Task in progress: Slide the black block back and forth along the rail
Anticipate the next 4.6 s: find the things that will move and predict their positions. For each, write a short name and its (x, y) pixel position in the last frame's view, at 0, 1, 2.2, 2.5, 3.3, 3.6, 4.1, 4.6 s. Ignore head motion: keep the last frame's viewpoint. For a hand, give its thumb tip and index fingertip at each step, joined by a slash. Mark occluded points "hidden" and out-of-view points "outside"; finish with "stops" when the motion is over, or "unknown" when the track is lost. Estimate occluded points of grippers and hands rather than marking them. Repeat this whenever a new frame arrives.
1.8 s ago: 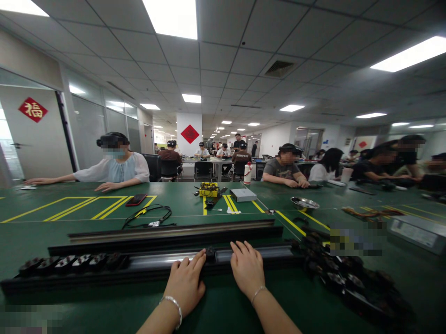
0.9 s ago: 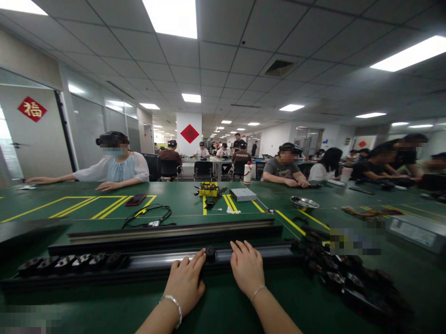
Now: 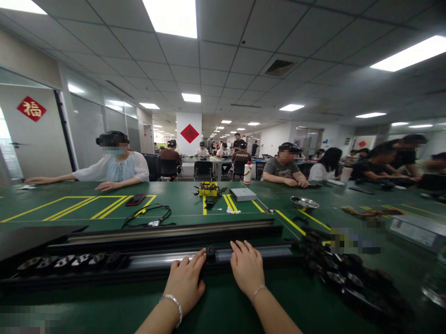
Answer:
right hand: (235, 253)/(231, 243) (235, 253)/(231, 243) (214, 274)/(206, 256) (216, 275)/(206, 256) (217, 273)/(207, 261) stops

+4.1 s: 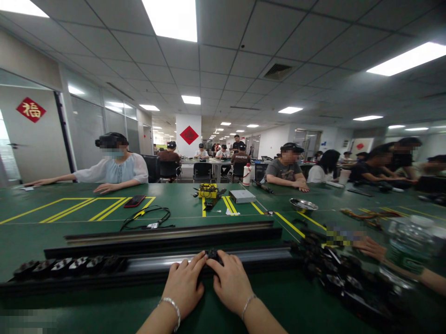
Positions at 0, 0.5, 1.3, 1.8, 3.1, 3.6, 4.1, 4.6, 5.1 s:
right hand: (217, 278)/(207, 262) (218, 276)/(208, 263) (219, 275)/(210, 263) (217, 274)/(208, 254) (219, 274)/(208, 261) (219, 273)/(208, 261) (218, 273)/(209, 261) (214, 257)/(214, 250) (216, 257)/(215, 251)

